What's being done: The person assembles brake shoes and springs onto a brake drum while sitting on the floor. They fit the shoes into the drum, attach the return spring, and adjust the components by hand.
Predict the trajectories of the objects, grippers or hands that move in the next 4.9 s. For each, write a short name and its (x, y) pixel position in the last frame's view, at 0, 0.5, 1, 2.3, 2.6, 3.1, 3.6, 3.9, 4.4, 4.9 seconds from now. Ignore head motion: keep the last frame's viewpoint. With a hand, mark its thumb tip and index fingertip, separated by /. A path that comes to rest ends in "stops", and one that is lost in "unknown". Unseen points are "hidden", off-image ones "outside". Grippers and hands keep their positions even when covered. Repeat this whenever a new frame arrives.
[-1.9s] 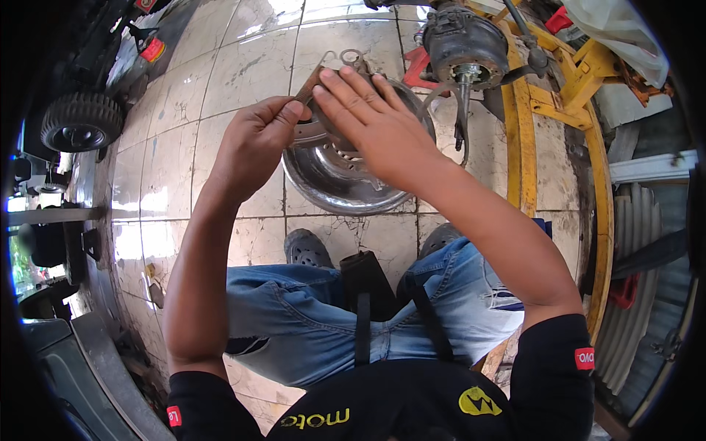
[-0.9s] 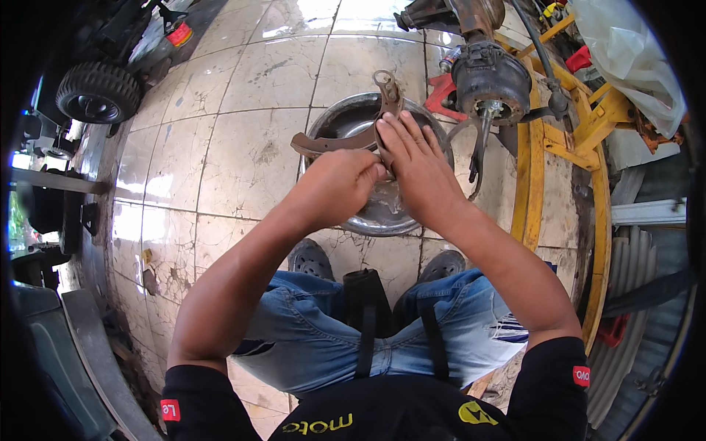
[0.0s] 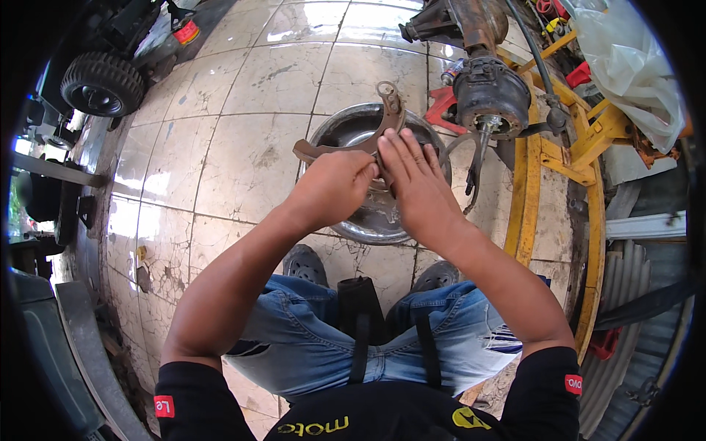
dark brown piece of sandpaper: (384, 171) (394, 175) hidden hidden hidden (406, 163) (436, 167) (453, 169) (415, 259) (415, 259)
left hand: (379, 174)/(373, 179) (380, 187)/(374, 191) (382, 198)/(378, 200) (392, 200)/(382, 204) (389, 193)/(382, 197) (382, 188)/(376, 192) (378, 180)/(377, 179) (357, 164)/(356, 164) (347, 142)/(349, 144) (371, 139)/(369, 136)
right hand: (394, 180)/(389, 139) (401, 185)/(393, 145) (400, 192)/(393, 155) (405, 184)/(400, 142) (400, 189)/(394, 146) (420, 180)/(412, 128) (423, 182)/(402, 137) (465, 183)/(443, 143) (439, 215)/(436, 202) (447, 129)/(432, 133)

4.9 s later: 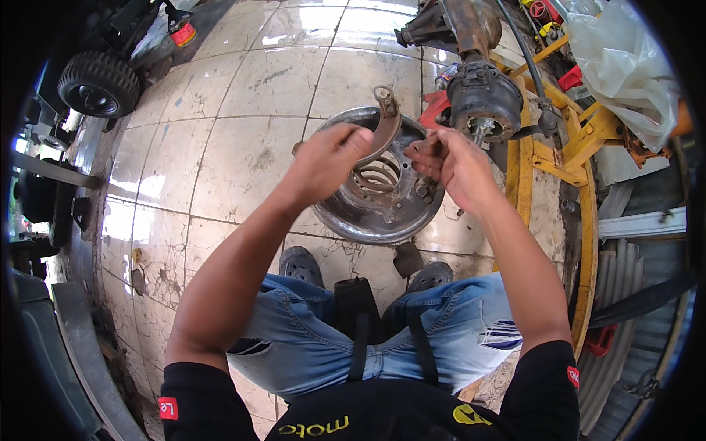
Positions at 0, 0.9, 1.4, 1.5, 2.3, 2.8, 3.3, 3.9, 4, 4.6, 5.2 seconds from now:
rusty curved brake shoe: (379, 137) (370, 120) (501, 100) (511, 105) (537, 199) (521, 235) (527, 240) stops
round metal brake backing plate: (375, 175) (375, 175) (375, 175) (375, 175) (366, 175) (364, 177) (366, 176) (382, 179) (384, 180) (400, 159) (435, 134)
left hand: (368, 142)/(366, 139) (330, 146)/(324, 138) (419, 240)/(419, 183) (424, 234)/(416, 181) (301, 163)/(304, 173) (300, 164)/(302, 175) (299, 160)/(308, 164) (313, 168)/(318, 179) (315, 173)/(320, 183) (314, 159)/(328, 162) (326, 177)/(351, 133)
right hand: (441, 132)/(427, 136) (395, 139)/(391, 114) (478, 125)/(493, 106) (484, 130)/(498, 112) (526, 210)/(536, 210) (507, 236)/(520, 239) (493, 195)/(492, 199) (439, 177)/(441, 187) (442, 172)/(444, 181) (479, 140)/(475, 142) (560, 100)/(526, 119)

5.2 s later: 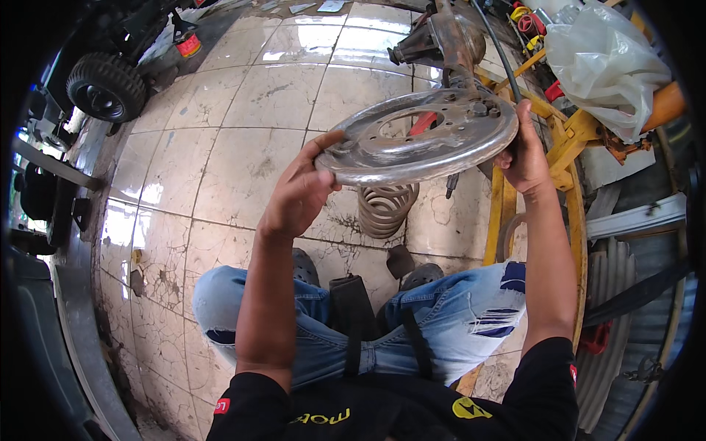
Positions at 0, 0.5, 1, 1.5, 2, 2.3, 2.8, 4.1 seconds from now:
round metal brake backing plate: (417, 136) (436, 134) (412, 186) (395, 194) (386, 193) (389, 195) (363, 186) (364, 184)
left hand: (325, 167)/(346, 135) (346, 143)/(359, 182) (350, 171)/(338, 219) (336, 179)/(346, 212) (329, 176)/(355, 182) (331, 175)/(358, 180) (303, 159)/(328, 164) (304, 161)/(311, 158)
right hand: (526, 100)/(497, 119) (531, 139)/(522, 134) (453, 146)/(460, 137) (420, 154)/(429, 147) (423, 161)/(432, 156) (433, 163)/(449, 171) (403, 175)/(423, 177) (426, 185)/(421, 172)

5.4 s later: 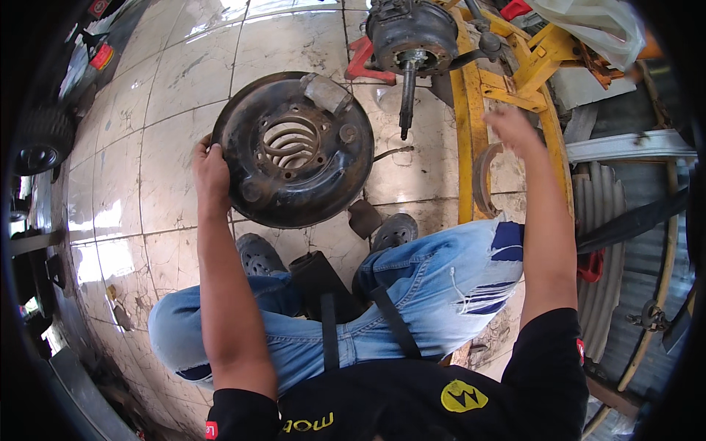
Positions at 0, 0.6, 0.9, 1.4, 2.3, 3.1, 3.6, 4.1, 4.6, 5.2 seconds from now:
rusty curved brake shoe: (481, 180) (491, 166) (364, 243) (281, 236) (299, 223) (299, 227) (293, 227) (267, 229) (261, 238) (292, 172)
left hand: (214, 143)/(220, 134) (216, 144)/(220, 136) (221, 129)/(217, 125) (238, 157)/(220, 136) (240, 157)/(225, 140) (243, 158)/(227, 143) (243, 158)/(225, 144) (242, 159)/(228, 143) (239, 143)/(225, 121) (249, 156)/(267, 152)
right hand: (481, 119)/(488, 127) (497, 177)/(502, 171) (467, 180)/(464, 170) (355, 219)/(347, 218) (351, 223)/(339, 223) (346, 226)/(337, 227) (349, 229)/(339, 227) (355, 225)/(346, 218) (367, 212)/(346, 202) (408, 132)/(392, 100)

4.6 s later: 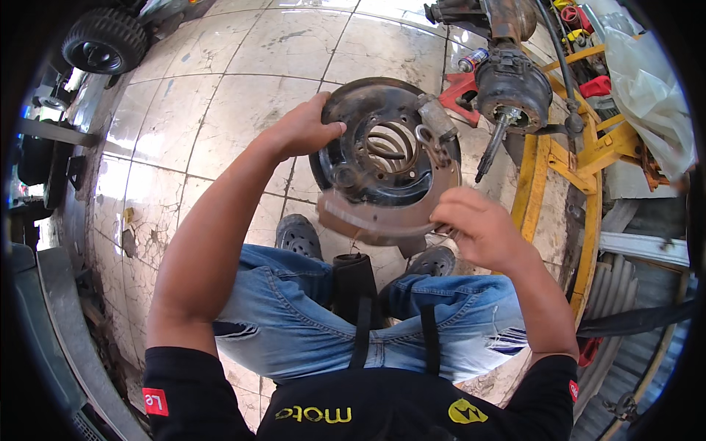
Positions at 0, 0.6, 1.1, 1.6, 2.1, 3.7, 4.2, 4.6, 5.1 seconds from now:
rusty curved brake shoe: (399, 223) (481, 177) (414, 211) stops
left hand: (342, 126)/(330, 99) (368, 143)/(381, 146) (344, 169)/(341, 174) (341, 165)/(337, 169) (336, 170)/(324, 157) (337, 167)/(321, 125) (341, 167)/(317, 126) (344, 152)/(311, 118) (340, 151)/(312, 114)
right hand: (448, 234)/(439, 218) (515, 181)/(510, 149) (462, 153)/(457, 171) (460, 149)/(457, 167) (458, 148)/(457, 167) (455, 150)/(459, 171) (459, 147)/(463, 177) (458, 146)/(467, 179) (458, 148)/(462, 176)

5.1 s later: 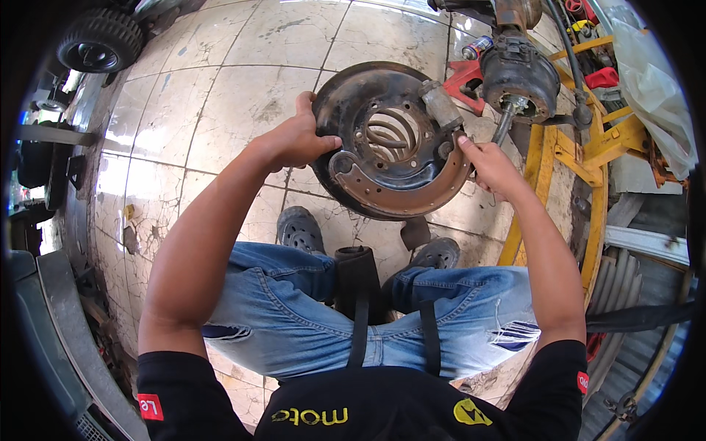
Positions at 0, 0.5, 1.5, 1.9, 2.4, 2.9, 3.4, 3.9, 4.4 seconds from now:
left hand: (338, 141)/(310, 103) (338, 137)/(311, 97) (338, 141)/(324, 88) (346, 150)/(314, 94) (351, 152)/(332, 135) (333, 151)/(350, 155) (335, 151)/(345, 154) stops
right hand: (462, 137)/(467, 166) (454, 141)/(460, 165) (456, 151)/(462, 163) (462, 150)/(465, 164) (461, 143)/(461, 155) (463, 137)/(463, 152) (362, 150)/(366, 152) stops

